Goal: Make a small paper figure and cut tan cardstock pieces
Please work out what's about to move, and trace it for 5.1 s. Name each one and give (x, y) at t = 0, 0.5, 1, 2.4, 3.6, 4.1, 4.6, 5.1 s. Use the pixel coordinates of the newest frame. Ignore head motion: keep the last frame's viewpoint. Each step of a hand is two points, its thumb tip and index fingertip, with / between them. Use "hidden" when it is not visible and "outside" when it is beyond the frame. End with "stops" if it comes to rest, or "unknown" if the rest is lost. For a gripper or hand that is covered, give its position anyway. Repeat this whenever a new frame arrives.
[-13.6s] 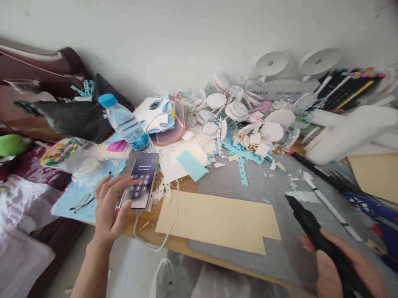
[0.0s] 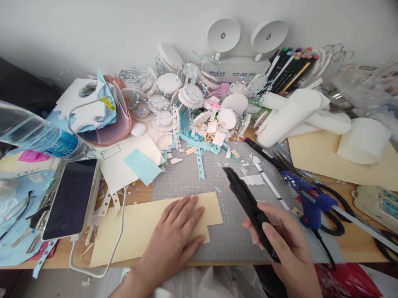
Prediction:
black utility knife: (252, 212) (265, 225) (280, 241) (246, 249) (259, 247) (263, 248) (268, 249) (265, 246)
left hand: (197, 234)/(204, 210) (198, 237)/(202, 210) (208, 231)/(205, 204) (207, 238)/(200, 198) (207, 236)/(203, 199) (196, 240)/(193, 205) (186, 225)/(197, 212) (193, 227)/(200, 206)

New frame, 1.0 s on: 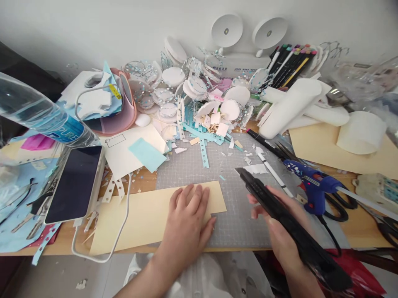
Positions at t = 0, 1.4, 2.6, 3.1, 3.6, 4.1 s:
black utility knife: (286, 222) (251, 233) (265, 229) (269, 229) (274, 230) (271, 227)
left hand: (213, 216)/(209, 190) (212, 223)/(205, 184) (212, 221)/(208, 186) (201, 224)/(198, 189) (191, 209)/(203, 193) (198, 212)/(205, 191)
right hand: (265, 213)/(264, 197) (223, 201)/(226, 190) (237, 195)/(243, 186) (242, 196)/(248, 187) (250, 198)/(258, 189) (247, 197)/(256, 188)

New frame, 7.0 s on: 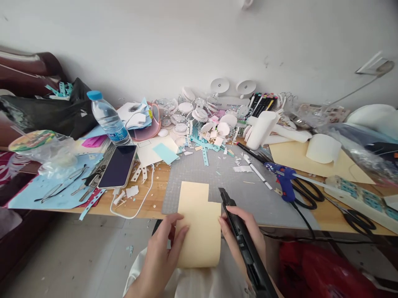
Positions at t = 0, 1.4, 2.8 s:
black utility knife: (244, 244) (214, 198) (216, 198)
notched tan cardstock strip: (199, 240) (197, 206) (200, 204)
left hand: (183, 227)/(182, 221) (194, 200)/(198, 193) (193, 200)/(198, 193)
right hand: (222, 220)/(225, 210) (205, 199)/(204, 197) (205, 201)/(205, 196)

